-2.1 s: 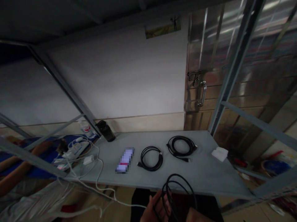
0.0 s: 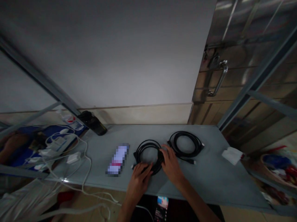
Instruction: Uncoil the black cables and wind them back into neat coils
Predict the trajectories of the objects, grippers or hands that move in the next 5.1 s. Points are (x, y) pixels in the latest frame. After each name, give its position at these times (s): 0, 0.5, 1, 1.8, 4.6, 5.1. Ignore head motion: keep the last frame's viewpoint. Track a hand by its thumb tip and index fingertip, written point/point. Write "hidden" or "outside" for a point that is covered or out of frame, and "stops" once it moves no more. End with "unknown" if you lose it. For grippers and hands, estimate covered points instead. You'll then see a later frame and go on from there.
black cable: (185, 145) (188, 146) (193, 147) (232, 125) hidden hidden
left hand: (151, 173)/(153, 163) (148, 170)/(150, 161) (149, 170)/(148, 163) (147, 171)/(146, 164) unknown
right hand: (166, 161)/(159, 150) (177, 160)/(178, 152) (185, 161)/(187, 155) (275, 130)/(246, 133) unknown

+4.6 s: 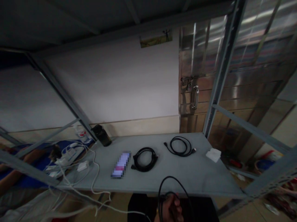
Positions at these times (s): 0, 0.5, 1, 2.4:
black cable: hidden hidden (164, 183) (145, 153)

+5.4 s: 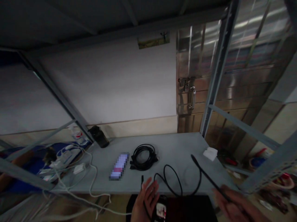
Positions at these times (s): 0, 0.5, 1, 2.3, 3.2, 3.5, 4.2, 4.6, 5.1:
black cable: (174, 182) (166, 188) (164, 185) (148, 160) (177, 162) stops
left hand: (144, 185)/(150, 179) (159, 178)/(164, 177) (156, 174)/(161, 173) (140, 158)/(136, 152) (167, 159)/(164, 152) (142, 169)/(142, 163) (140, 170)/(139, 167) stops

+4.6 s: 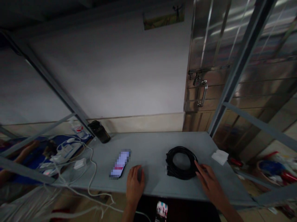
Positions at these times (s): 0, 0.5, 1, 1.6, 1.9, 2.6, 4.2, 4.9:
black cable: (182, 162) (182, 162) (182, 162) (182, 162) (182, 162) (182, 157) (180, 140) (181, 143)
right hand: (198, 174)/(195, 162) (204, 172)/(203, 164) (204, 172)/(202, 165) (203, 172)/(202, 167) (202, 172)/(202, 166) (179, 172)/(181, 163) (183, 130)/(181, 133) (174, 145)/(179, 147)

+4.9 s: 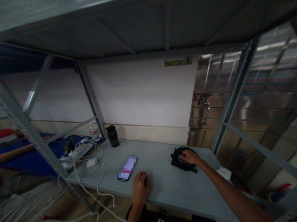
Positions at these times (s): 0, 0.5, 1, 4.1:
black cable: (186, 155) (181, 161) (171, 173) (164, 190)
left hand: (146, 178)/(149, 177) (147, 177)/(148, 175) (164, 189)/(165, 180) (156, 189)/(155, 187)

